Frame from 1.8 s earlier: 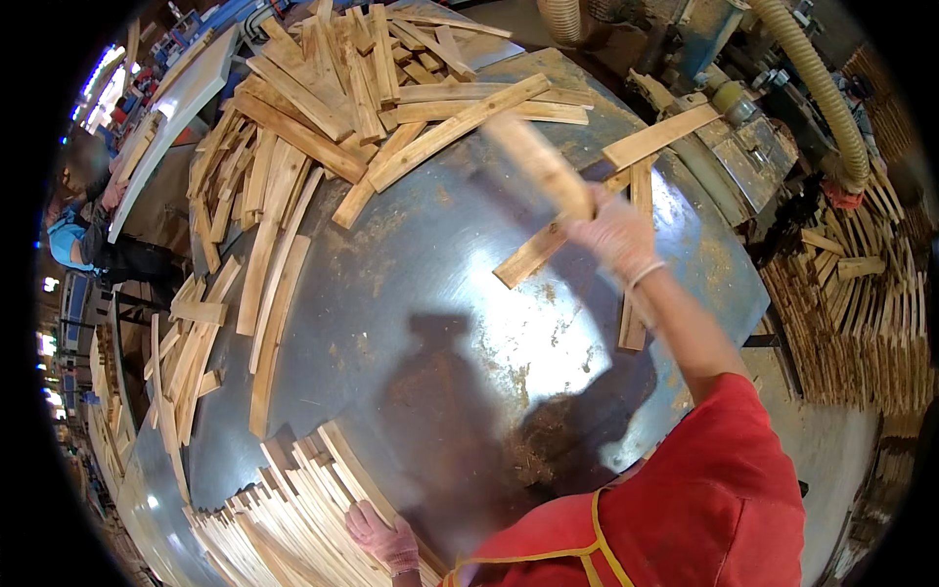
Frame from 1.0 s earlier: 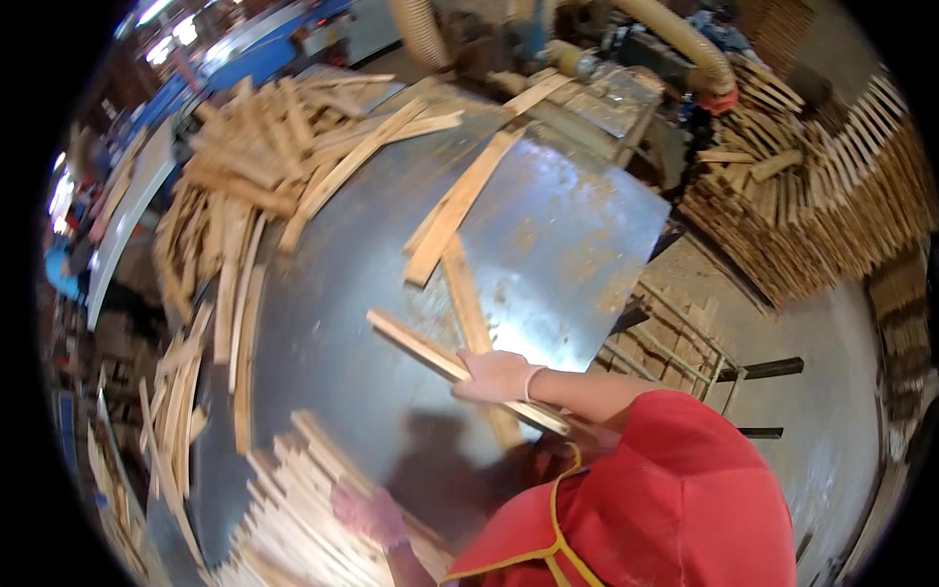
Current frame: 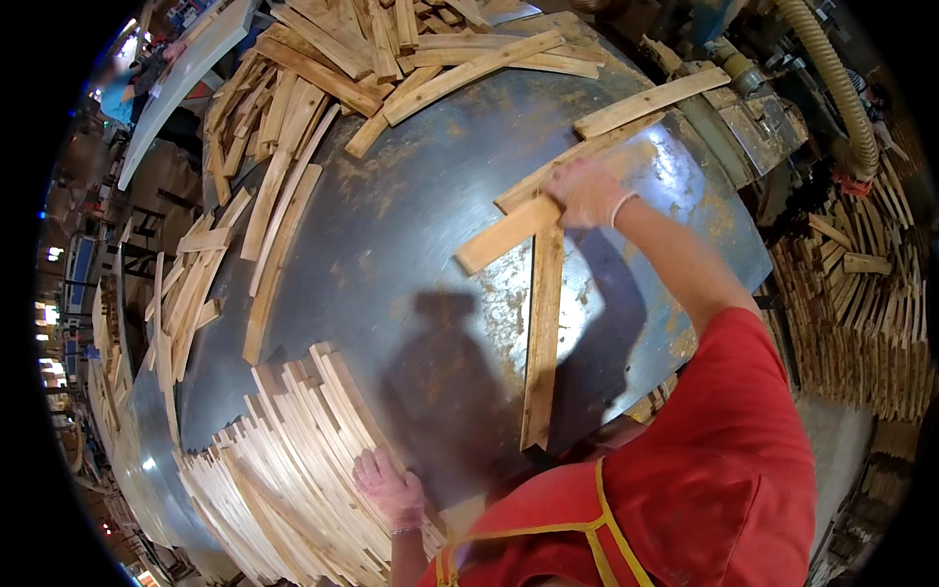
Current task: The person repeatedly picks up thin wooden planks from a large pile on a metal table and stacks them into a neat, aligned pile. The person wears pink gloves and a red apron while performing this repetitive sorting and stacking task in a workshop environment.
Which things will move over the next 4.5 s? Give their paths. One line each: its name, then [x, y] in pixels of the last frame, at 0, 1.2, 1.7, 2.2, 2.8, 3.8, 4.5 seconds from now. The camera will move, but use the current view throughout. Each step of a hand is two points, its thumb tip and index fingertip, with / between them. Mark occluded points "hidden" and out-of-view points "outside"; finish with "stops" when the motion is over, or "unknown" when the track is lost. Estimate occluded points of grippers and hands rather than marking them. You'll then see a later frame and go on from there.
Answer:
wide tan wooden plank: [546, 210] [367, 426] hidden hidden hidden hidden hidden
knotty tan wooden plank: [544, 330] [384, 433] hidden hidden hidden hidden hidden
narrow tan wooden plank: [569, 161] [569, 161] [515, 184] [455, 389] [420, 467] hidden hidden
bundle of pale wooden planks: hidden hidden hidden hidden [392, 458] [371, 522] [388, 450]
orange-brown wooden plank: hidden hidden hidden hidden hidden [365, 529] [314, 540]
left hand: [402, 476]/[378, 449] [425, 470]/[391, 445] [427, 478]/[405, 456] [431, 460]/[395, 447] [417, 536]/[424, 521] [374, 547]/[368, 544] [430, 562]/[419, 558]
right hand: [560, 211]/[556, 193] [480, 271]/[475, 257] [529, 215]/[511, 186] [439, 344]/[454, 331] [416, 420]/[412, 384] [380, 502]/[331, 492] [420, 483]/[434, 423]

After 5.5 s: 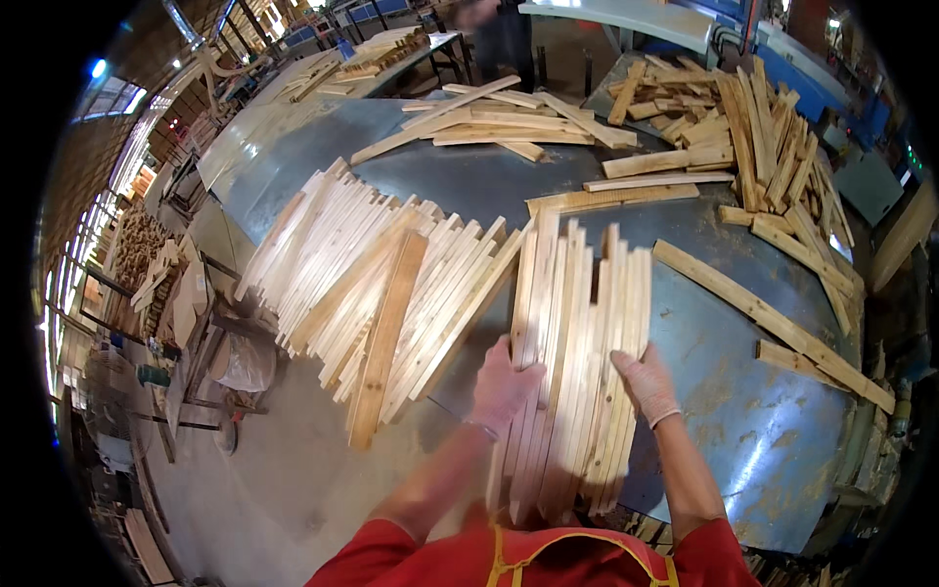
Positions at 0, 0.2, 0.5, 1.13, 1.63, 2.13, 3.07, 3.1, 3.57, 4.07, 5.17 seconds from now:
bundle of pale wooden planks: [572, 360] [604, 262] [600, 346] [534, 390] [513, 377] [503, 374] [530, 359] [525, 365] [514, 351] [467, 320] [376, 281]
yellowish wooden plank: hidden hidden hidden hidden hidden [460, 312] [492, 311] [478, 310] [331, 275] stops
left hand: [541, 365]/[506, 340] [543, 318]/[481, 248] [515, 345]/[525, 302] [442, 429]/[449, 411] [464, 476]/[481, 477] [448, 480]/[461, 478] [472, 358]/[459, 341] [464, 350]/[450, 333] [541, 440]/[553, 421] [466, 412]/[480, 388] [562, 389]/[570, 353]
right hand: [617, 352]/[629, 342] [675, 294]/[696, 259] [652, 361]/[680, 323] [583, 432]/[586, 416] [554, 425]/[569, 399] [559, 419]/[555, 398] [591, 323]/[595, 301] [593, 342]/[599, 321] [558, 388]/[567, 375] [469, 347]/[485, 359] [684, 322]/[696, 307]

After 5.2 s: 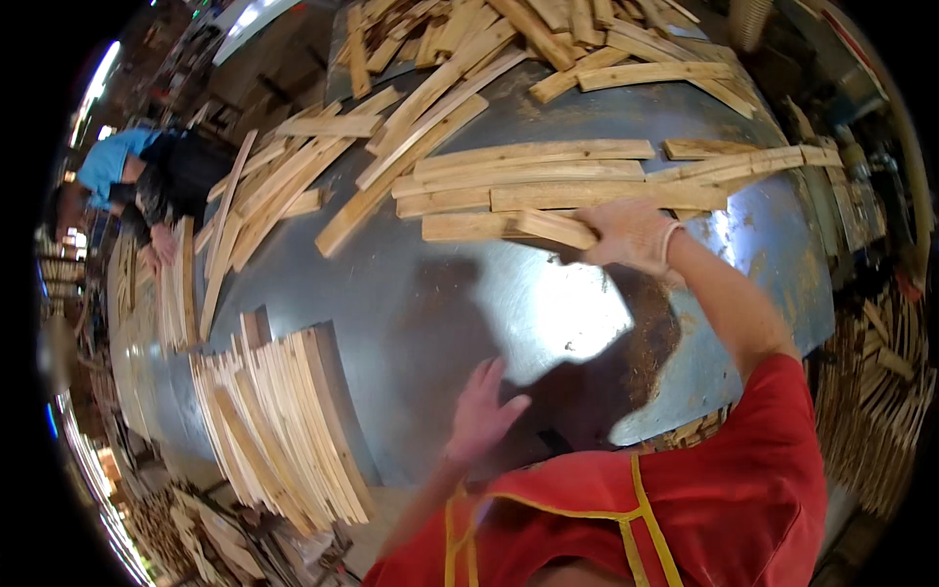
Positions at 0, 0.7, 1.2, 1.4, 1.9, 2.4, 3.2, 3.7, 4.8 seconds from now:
light wooden plank: [565, 230] [348, 399] [346, 433] [346, 433] hidden hidden hidden hidden hidden
smooth pale wooden plank: [602, 195] [471, 241] [395, 392] [361, 405] [340, 432] hidden hidden hidden hidden
knotty tan wooden plank: hidden [492, 379] [492, 379] [493, 376] [351, 423] [351, 423] hidden hidden hidden
straight tan wooden plank: hidden [457, 368] [457, 368] [457, 368] [448, 363] [405, 396] [352, 438] hidden hidden
knotty pale wooden plank: [521, 175] [521, 175] [521, 175] [521, 175] [451, 270] [418, 400] [367, 440] hidden hidden
golden wooden plank: hidden [669, 273] [669, 273] [669, 273] [669, 273] [669, 273] [614, 325] [630, 288] [374, 445]
thick knotty wooden plank: hidden hidden hidden hidden hidden hidden [742, 202] [720, 202] [457, 421]
left hand: [516, 398]/[498, 359] [367, 436]/[337, 418] [432, 424]/[410, 395] [387, 448]/[362, 427] [502, 416]/[470, 385] [451, 428]/[408, 401] [520, 400]/[493, 359] [550, 376]/[546, 332] [432, 469]/[405, 453]
right hand: [584, 257]/[585, 220] [521, 329]/[527, 282] [447, 457]/[449, 406] [515, 431]/[518, 385] [484, 322]/[483, 270] [463, 473]/[451, 443] [578, 371]/[605, 323] [736, 199]/[773, 213] [465, 433]/[474, 384]

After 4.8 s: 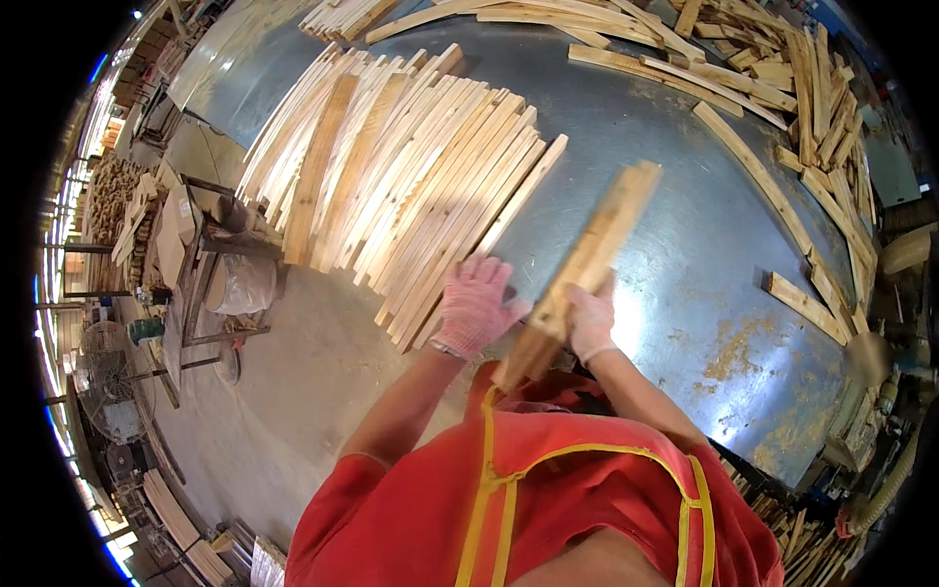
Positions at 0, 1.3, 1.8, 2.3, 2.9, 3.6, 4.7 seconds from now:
long pale wooden plank: [756, 176] [739, 178] [594, 218] [531, 226] hidden hidden hidden
thick knotty wooden plank: [580, 276] [518, 210] hidden hidden hidden hidden hidden
golden wooden plank: hidden [640, 244] [579, 221] [520, 220] hidden hidden hidden
wide tan wooden plank: hidden hidden hidden hidden [790, 287] [753, 350] [539, 238]
left hand: [509, 300]/[498, 265] [600, 304]/[586, 279] [559, 305]/[548, 290] [549, 340]/[551, 300] [622, 341]/[634, 308] [686, 366]/[703, 337] [515, 326]/[508, 279]
right hand: [564, 294]/[595, 268] [754, 223]/[764, 198] [561, 274]/[569, 262] [671, 279]/[681, 258] [816, 265]/[835, 254] [811, 348]/[813, 359] [613, 219]/[622, 207]

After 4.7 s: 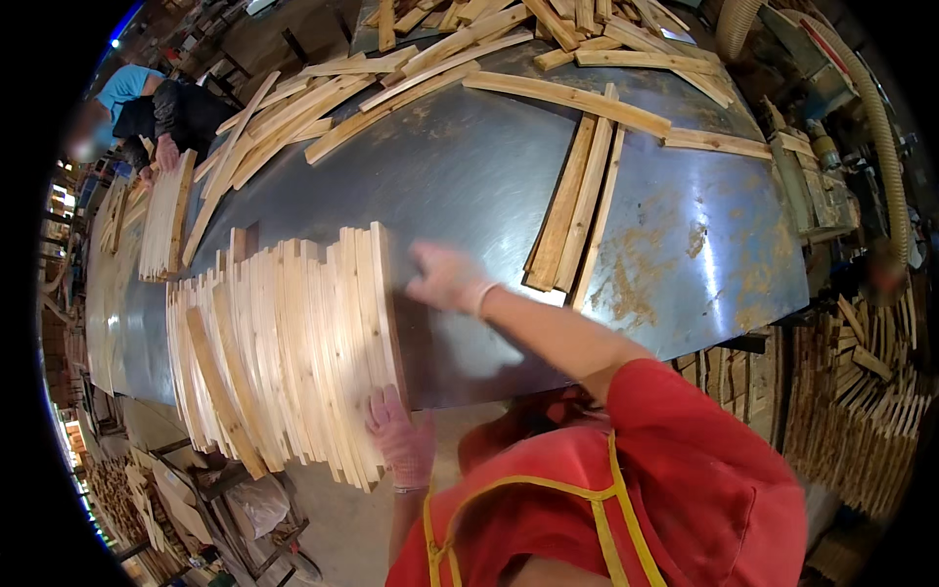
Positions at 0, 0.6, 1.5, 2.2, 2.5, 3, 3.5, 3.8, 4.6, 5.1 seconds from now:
brownish wooden plank: [560, 203] [591, 169] [408, 321] hidden hidden hidden hidden hidden hidden hidden
knotty pale wooden plank: [587, 198] [604, 216] [434, 307] hidden hidden hidden hidden hidden hidden hidden
light wooden plank: hidden [717, 139] [554, 263] [405, 309] [430, 318] [444, 346] hidden hidden hidden hidden
orange-brown wooden plank: [569, 97] [569, 97] [569, 97] [447, 191] [474, 197] [473, 291] [446, 337] [446, 337] hidden hidden
long pale wooden plank: hidden hidden [708, 138] [708, 138] [708, 138] [708, 138] [708, 138] [563, 147] [456, 340] [446, 313]
left hand: [426, 413]/[389, 387] [581, 260]/[557, 241] [465, 404]/[421, 372] [448, 384]/[427, 361] [452, 395]/[417, 372] [347, 456]/[339, 458] [325, 454]/[331, 454] [311, 482]/[312, 480] [361, 472]/[373, 467] [471, 380]/[436, 346]
right hand: [420, 277]/[424, 256] [598, 217]/[608, 211] [535, 286]/[552, 263] [467, 201]/[460, 164] [518, 205]/[518, 171] [491, 329]/[481, 303] [498, 335]/[490, 311] [565, 169]/[550, 129] [460, 339]/[465, 306] [495, 229]/[485, 204]

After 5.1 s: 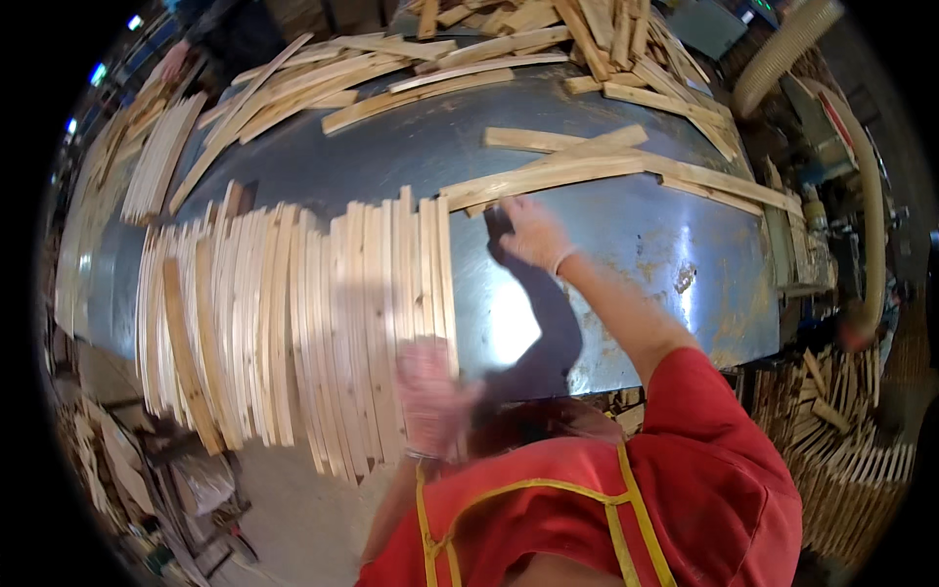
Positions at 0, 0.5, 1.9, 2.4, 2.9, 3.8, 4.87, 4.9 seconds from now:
wide tan wooden plank: [543, 176] [532, 167] [461, 309] [457, 282] hidden hidden hidden hidden
smooth tan wooden plank: [565, 144] [565, 144] [565, 144] [565, 144] [367, 159] [469, 292] [445, 304] [445, 304]
yellowish wooden plank: [726, 182] [726, 182] [538, 276] [476, 291] [477, 294] hidden hidden hidden
left hand: [455, 380]/[427, 340] [441, 392]/[430, 355] [476, 386]/[455, 348] [491, 376]/[472, 339] [485, 376]/[476, 342] [477, 373]/[464, 332] [465, 377]/[458, 351] [467, 376]/[461, 350]
right hand: [504, 236]/[499, 210] [535, 184]/[518, 161] [535, 263]/[554, 226] [495, 282]/[487, 260] [401, 178]/[393, 154] [532, 309]/[522, 289] [654, 166]/[656, 136] [656, 173]/[656, 144]

